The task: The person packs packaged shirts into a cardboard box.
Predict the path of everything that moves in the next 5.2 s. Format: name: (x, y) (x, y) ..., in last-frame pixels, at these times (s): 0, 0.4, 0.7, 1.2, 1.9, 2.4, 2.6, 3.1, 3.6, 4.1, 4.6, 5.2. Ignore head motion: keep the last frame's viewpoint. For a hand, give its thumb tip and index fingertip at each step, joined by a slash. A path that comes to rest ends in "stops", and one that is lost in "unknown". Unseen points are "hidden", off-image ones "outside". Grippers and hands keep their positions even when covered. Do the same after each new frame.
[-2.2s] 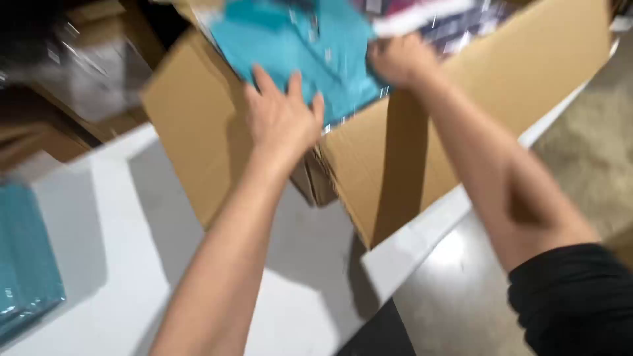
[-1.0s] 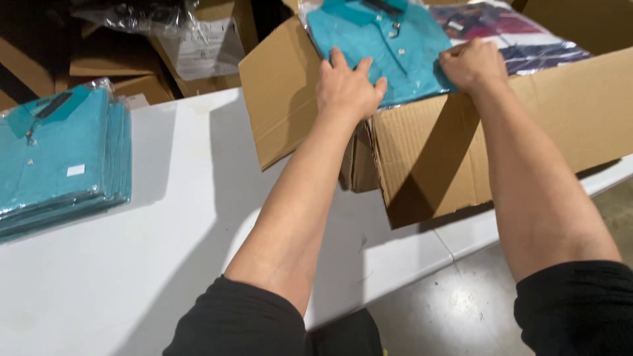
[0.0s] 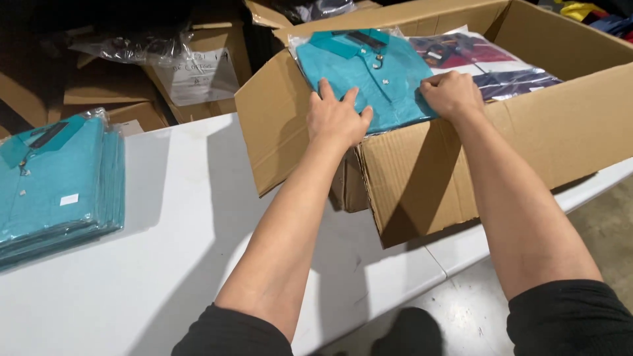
right hand: (424, 84)/(423, 82) (427, 83)/(422, 81) (426, 84)/(420, 82) (427, 85)/(423, 81) (429, 87)/(421, 83) (431, 91)/(427, 99) (429, 89)/(421, 86) (426, 89)/(418, 87) (426, 89)/(418, 87) (422, 88)/(421, 86) stops

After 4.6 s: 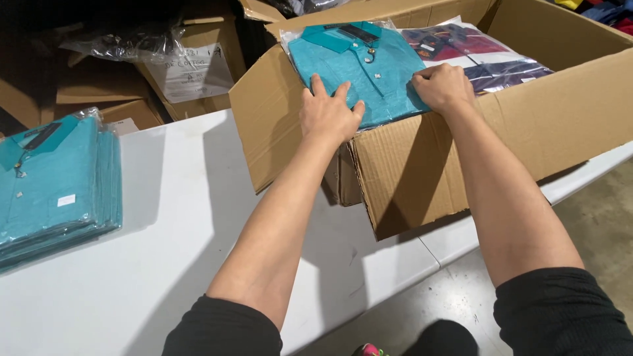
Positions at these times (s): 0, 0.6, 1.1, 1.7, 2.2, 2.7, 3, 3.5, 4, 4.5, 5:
bagged teal polo shirt: (34, 185) (34, 185) (34, 185) (34, 185) (34, 185) (34, 185) (34, 185) (36, 186) (102, 203) (185, 246) (181, 251)
left hand: (361, 102)/(344, 86) (363, 99)/(346, 83) (361, 95)/(346, 77) (368, 106)/(342, 84) (383, 108)/(353, 91) (190, 118)/(206, 114) (68, 188)/(52, 173) outside (40, 221)/(18, 236) (137, 275)/(93, 295) (160, 284)/(100, 289)
right hand: (418, 78)/(416, 73) (419, 76)/(418, 73) (421, 75)/(416, 73) (381, 76)/(384, 62) (381, 72)/(377, 52) (245, 95)/(249, 71) (36, 183)/(66, 152) (9, 204)/(61, 160) (71, 226)/(126, 174) (189, 257)/(232, 209) (184, 259)/(219, 217)

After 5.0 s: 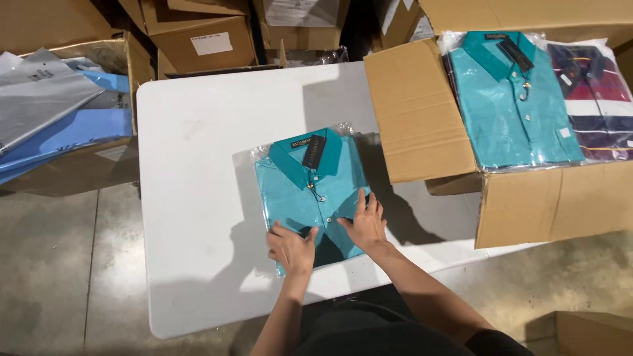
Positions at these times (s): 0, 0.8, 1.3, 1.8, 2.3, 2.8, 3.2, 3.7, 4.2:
bagged teal polo shirt: (315, 201) (313, 202) (402, 157) (572, 114) (562, 111) (575, 106) (583, 105) stops
left hand: (317, 230)/(277, 224) (287, 224)/(274, 205) (414, 186)/(402, 168) (620, 122)/(608, 97) (615, 143)/(581, 112) (617, 139)/(566, 112) (579, 145)/(561, 121) (528, 143)/(524, 136) (345, 218)/(329, 202)
right hand: (339, 220)/(362, 192) (360, 212)/(346, 184) (485, 186)/(482, 151) outside (615, 113)/(620, 101) (593, 127)/(603, 103) (563, 139)/(567, 116) (542, 132)/(538, 112) (361, 213)/(350, 189)

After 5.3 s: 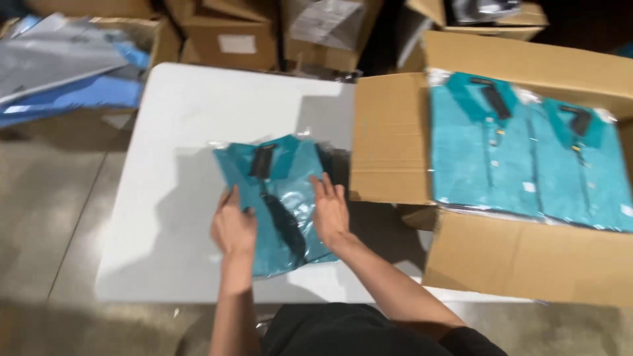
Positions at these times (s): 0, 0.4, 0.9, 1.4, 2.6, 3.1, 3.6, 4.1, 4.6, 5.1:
bagged teal polo shirt: (277, 206) (328, 170) (491, 135) (483, 143) (478, 146) (478, 146) (478, 146) (478, 146) hidden hidden
bagged teal polo shirt: hidden hidden (280, 204) (280, 204) (280, 204) (279, 199) (276, 205) (313, 166) (491, 146) (484, 152)
left hand: (249, 210)/(237, 187) (311, 185)/(292, 151) (474, 142)/(468, 101) (496, 160)/(475, 130) (281, 221)/(265, 197) (273, 218)/(242, 199) (260, 218)/(249, 197) (304, 194)/(281, 159) (478, 164)/(468, 117) (487, 165)/(459, 123)
right hand: (326, 208)/(313, 179) (391, 196)/(385, 161) (541, 174)/(548, 139) (505, 158)/(519, 133) (302, 223)/(309, 194) (298, 221)/(314, 189) (311, 212)/(298, 189) (395, 209)/(367, 161) (558, 190)/(556, 148) (529, 185)/(540, 166)

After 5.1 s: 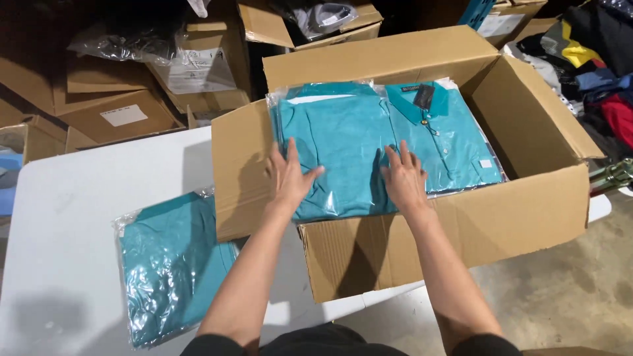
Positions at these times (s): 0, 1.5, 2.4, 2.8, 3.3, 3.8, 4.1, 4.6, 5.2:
bagged teal polo shirt: (176, 267) (176, 267) (179, 257) (166, 265) (141, 228) (315, 146) (423, 121) (428, 143) (435, 139)
left hand: (324, 168)/(289, 137) (258, 230)/(256, 222) (162, 293)/(117, 300) (145, 295)/(123, 296) (111, 271)/(100, 257) (278, 177)/(269, 157) (400, 145)/(391, 120) (426, 171)/(407, 147) (420, 172)/(398, 149)
right hand: (383, 170)/(386, 149) (268, 195)/(253, 179) (209, 275)/(224, 241) (197, 274)/(184, 237) (207, 236)/(199, 224) (382, 175)/(362, 161) (486, 143)/(466, 130) (458, 155)/(463, 140) (403, 156)/(409, 137)

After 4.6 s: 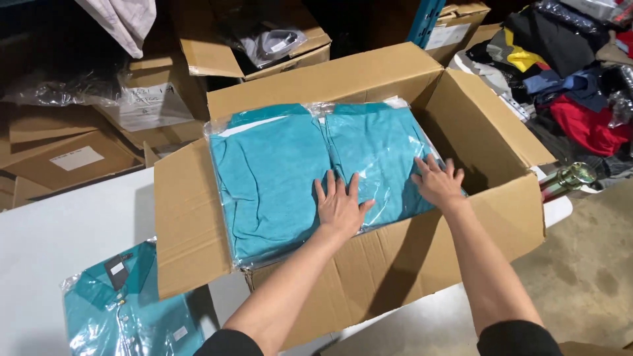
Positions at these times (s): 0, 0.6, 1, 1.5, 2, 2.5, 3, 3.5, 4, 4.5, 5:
bagged teal polo shirt: (129, 311) (129, 311) (129, 311) (129, 311) (129, 311) (129, 311) (127, 323) (69, 332) (181, 240) (380, 161) (384, 163)
left hand: (375, 200)/(355, 175) (369, 202)/(347, 178) (369, 206)/(348, 182) (357, 226)/(336, 201) (185, 303)/(176, 290) (119, 353)/outside (106, 353)/(60, 349) outside (129, 287)/(98, 260) (369, 198)/(323, 157) (362, 221)/(337, 187)
right hand: (412, 175)/(416, 159) (352, 185)/(358, 163) (351, 186)/(356, 165) (349, 188)/(350, 172) (197, 263)/(180, 241) (155, 336)/(165, 293) (155, 323)/(155, 291) (123, 301)/(107, 283) (250, 227)/(234, 201) (434, 152)/(427, 123) (343, 191)/(349, 169)

